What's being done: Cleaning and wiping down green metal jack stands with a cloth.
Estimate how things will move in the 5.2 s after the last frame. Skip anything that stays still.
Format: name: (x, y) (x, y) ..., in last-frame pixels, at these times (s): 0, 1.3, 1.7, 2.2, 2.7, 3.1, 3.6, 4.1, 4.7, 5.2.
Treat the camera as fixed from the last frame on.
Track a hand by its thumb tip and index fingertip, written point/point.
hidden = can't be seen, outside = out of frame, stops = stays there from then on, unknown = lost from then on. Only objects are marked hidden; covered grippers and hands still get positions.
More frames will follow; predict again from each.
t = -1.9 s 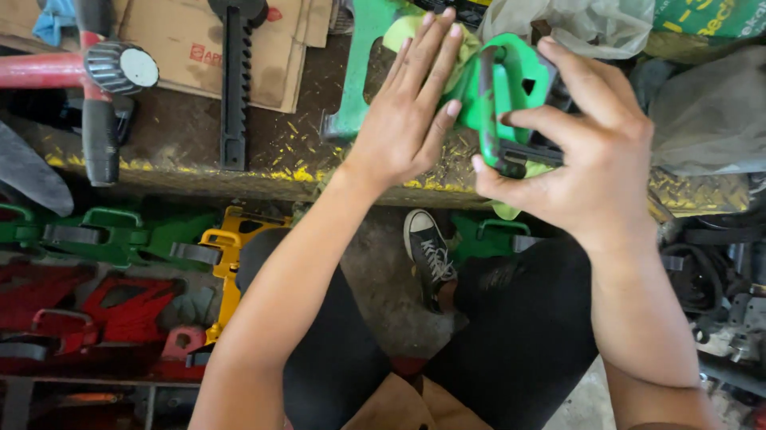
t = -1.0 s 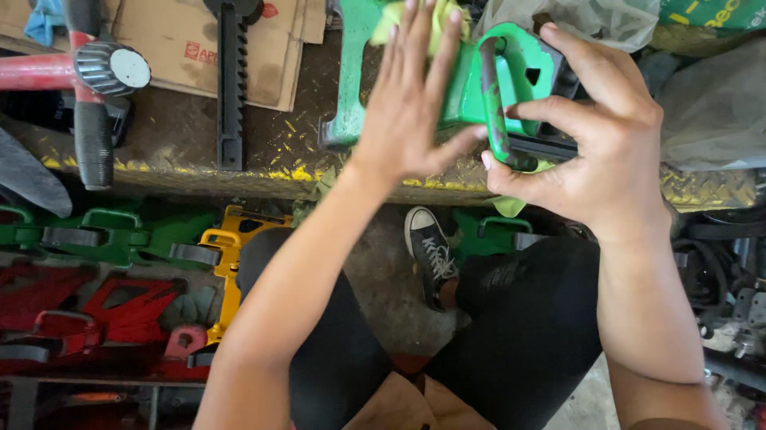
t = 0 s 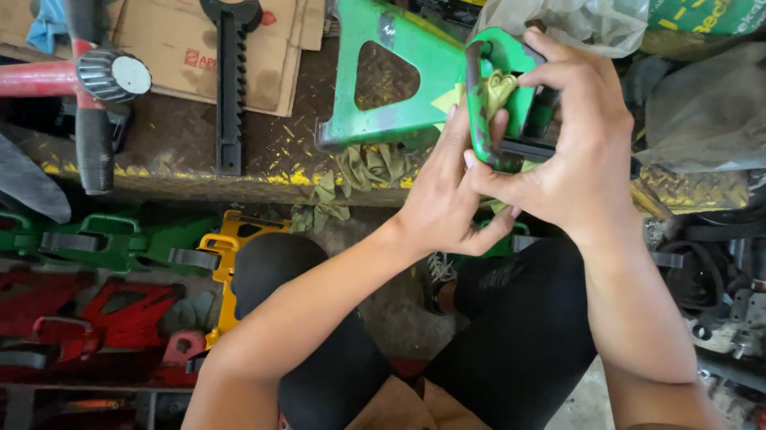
green metal jack stand: (437, 81) (450, 68) (450, 69) (439, 78) (436, 87) (422, 99) (411, 105) (422, 100) (427, 93) (436, 81)
yellow-green wiping cloth: (481, 96) (385, 91) (354, 84) (355, 39) (366, 21) (381, 41) (303, 39) (308, 38) (317, 41) (338, 80)
left hand: (511, 208)/(496, 112) (457, 160)/(391, 80) (454, 144)/(355, 69) (451, 129)/(352, 29) (446, 100)/(382, 6) (476, 126)/(427, 29) (389, 58)/(321, 6) (389, 51)/(319, 8) (398, 61)/(315, 15) (425, 120)/(331, 79)
right hand: (475, 150)/(524, 94) (501, 130)/(539, 111) (502, 138)/(538, 117) (487, 160)/(528, 134) (477, 181)/(509, 144) (464, 181)/(497, 147) (474, 183)/(501, 147) (486, 172)/(513, 135) (486, 163)/(515, 131) (498, 153)/(529, 128)

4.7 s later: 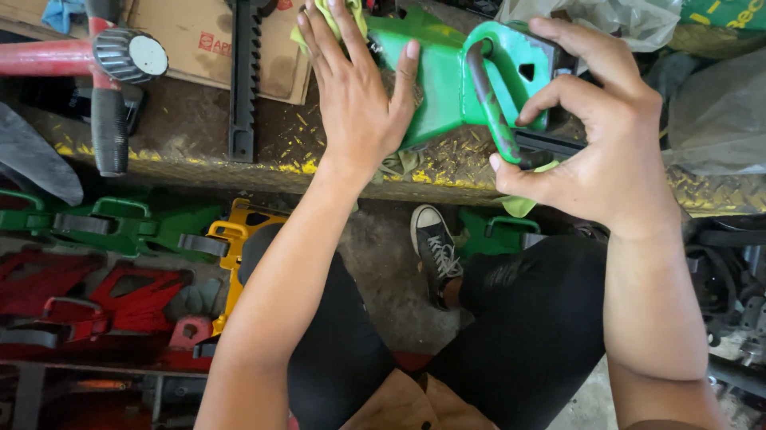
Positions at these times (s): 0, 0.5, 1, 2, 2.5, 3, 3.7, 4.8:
green metal jack stand: (443, 81) (453, 69) (463, 63) (457, 68) (448, 74) (442, 73) (450, 72) (464, 56)
yellow-green wiping cloth: (329, 24) (350, 66) (361, 103) (414, 30) (372, 18) (361, 55) (362, 62) (374, 53)
left hand: (412, 48)/outside (438, 110)/(342, 65) (452, 165)/(360, 105) (475, 136)/(420, 37) (469, 125)/(380, 12) (448, 140)/(366, 56) (450, 143)/(369, 69) (467, 110)/(365, 60)
right hand: (502, 155)/(534, 122) (514, 145)/(549, 120) (527, 129)/(558, 109) (496, 143)/(533, 121) (491, 154)/(527, 131) (492, 158)/(524, 127) (496, 149)/(534, 127) (510, 124)/(544, 108)

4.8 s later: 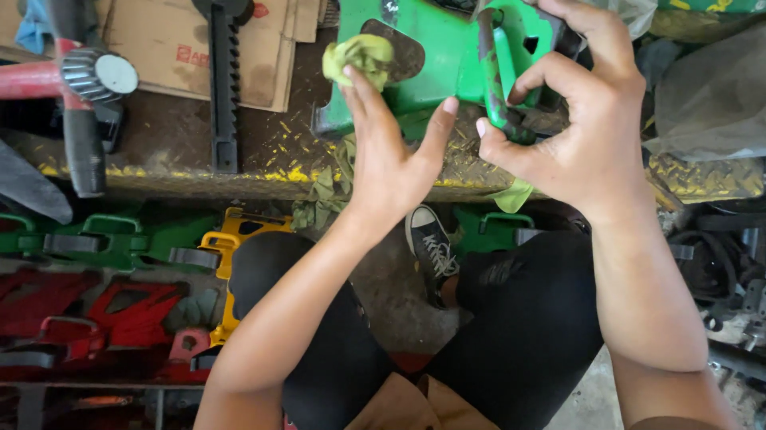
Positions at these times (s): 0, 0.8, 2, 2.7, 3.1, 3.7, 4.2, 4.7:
green metal jack stand: (445, 60) (450, 57) (441, 52) (437, 64) (424, 72) (426, 64) (448, 61) (454, 55)
yellow-green wiping cloth: (358, 60) (435, 92) (417, 90) (418, 134) (423, 134) (400, 116) (391, 126) (414, 104)
left hand: (453, 112)/(349, 67) (471, 158)/(449, 108) (467, 153)/(442, 107) (440, 197)/(419, 144) (439, 200)/(422, 145) (427, 158)/(416, 123) (442, 175)/(403, 128) (465, 161)/(436, 108)
right hand: (494, 125)/(526, 108) (494, 118)/(532, 106) (480, 121)/(512, 117) (475, 120)/(508, 118) (465, 119)/(498, 119) (458, 120)/(492, 116) (487, 110)/(520, 114) (482, 112)/(520, 118)

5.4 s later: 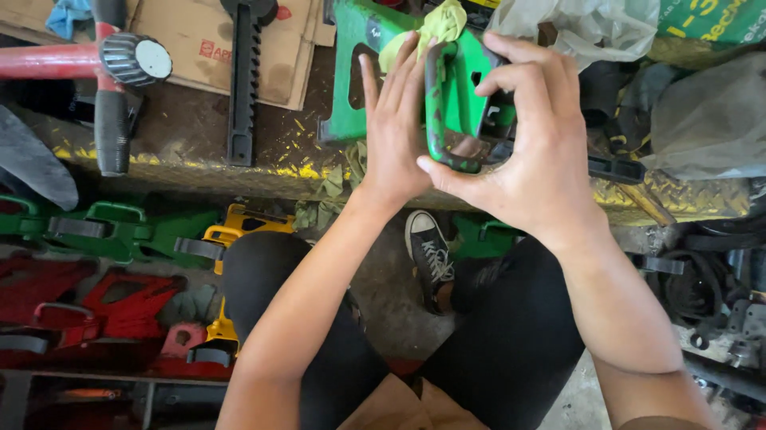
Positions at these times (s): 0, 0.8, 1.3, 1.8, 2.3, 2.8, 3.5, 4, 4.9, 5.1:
green metal jack stand: (431, 84) (390, 103) (389, 99) (372, 95) (361, 96) (359, 93) (361, 99) (358, 96) stops
yellow-green wiping cloth: (429, 32) (424, 53) (434, 46) (399, 36) (378, 34) (411, 45) (413, 63) (403, 72) (403, 83) (405, 88)
left hand: (480, 133)/(430, 39) (459, 150)/(413, 57) (443, 154)/(426, 54) (421, 144)/(392, 41) (419, 144)/(376, 37) (417, 130)/(363, 23) (424, 139)/(371, 29) (416, 139)/(366, 30) (417, 129)/(365, 32) (418, 131)/(368, 35)
right hand: (435, 156)/(488, 95) (396, 198)/(435, 105) (378, 196)/(420, 109) (434, 78)/(439, 27) (394, 55)/(380, 38) (429, 59)/(426, 43) (437, 82)/(402, 60) (438, 101)/(399, 76) (424, 142)/(396, 126) (423, 144)/(401, 130)

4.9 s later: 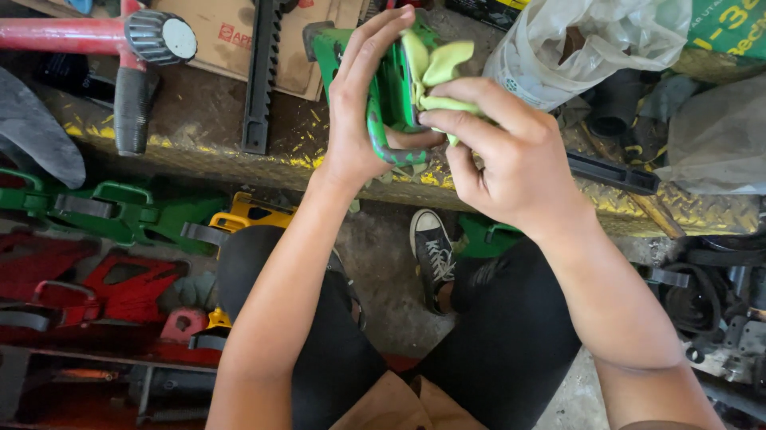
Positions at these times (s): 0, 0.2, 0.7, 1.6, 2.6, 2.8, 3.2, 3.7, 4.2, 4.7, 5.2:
yellow-green wiping cloth: (440, 78) (440, 83) (432, 72) (448, 94) (452, 121) hidden hidden hidden hidden (440, 34) hidden
left hand: (445, 126)/(404, 23) (446, 128)/(407, 26) (444, 116)/(403, 21) (446, 129)/(406, 28) (445, 118)/(403, 28) (445, 117)/(403, 27) (443, 117)/(403, 31) (449, 130)/(411, 40) (458, 150)/(422, 59) stops
right hand: (455, 140)/(430, 122) (454, 141)/(433, 126) (455, 124)/(427, 96) (471, 135)/(474, 118) (434, 136)/(432, 110) (429, 138)/(430, 114) (424, 126)/(426, 105) (438, 119)/(438, 101) (436, 100)/(439, 78) (431, 72)/(440, 53) (436, 123)/(436, 103)

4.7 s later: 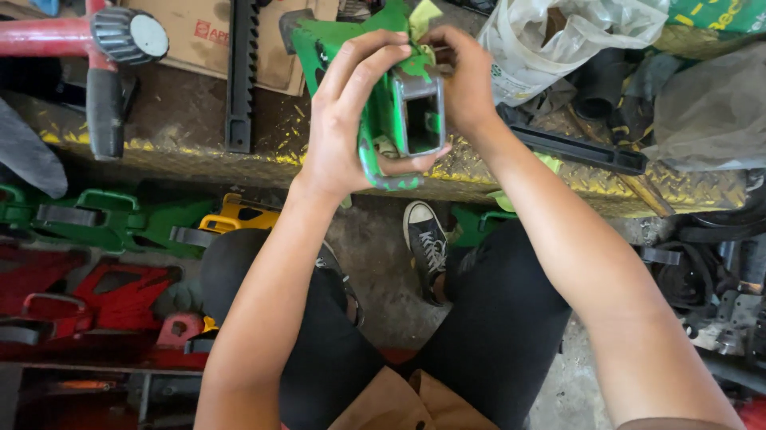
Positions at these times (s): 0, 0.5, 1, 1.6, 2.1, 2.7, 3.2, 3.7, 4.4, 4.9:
green metal jack stand: (377, 88) (374, 88) (377, 91) (392, 149) (394, 166) (403, 171) (419, 175) (424, 154) (439, 135) (440, 127)
yellow-green wiping cloth: (421, 26) hidden hidden (416, 109) (412, 127) (407, 145) (430, 131) (430, 117) (433, 98) (551, 45)
left hand: (443, 147)/(401, 53) (441, 142)/(399, 53) (436, 128)/(382, 39) (346, 24)/(334, 23) (401, 60)/(388, 101) (398, 100)/(403, 119) (402, 140)/(412, 129) (395, 110)/(404, 100) (369, 27)/(376, 39) (380, 10)/(392, 35)
right hand: (414, 66)/(423, 46) (422, 118)/(421, 97) (399, 99)/(393, 71) (424, 114)/(417, 119) (431, 155)/(416, 151) (453, 131)/(440, 130) (489, 83)/(461, 92) (492, 57)/(463, 81) (492, 56)/(477, 74) (554, 60)/(564, 46)

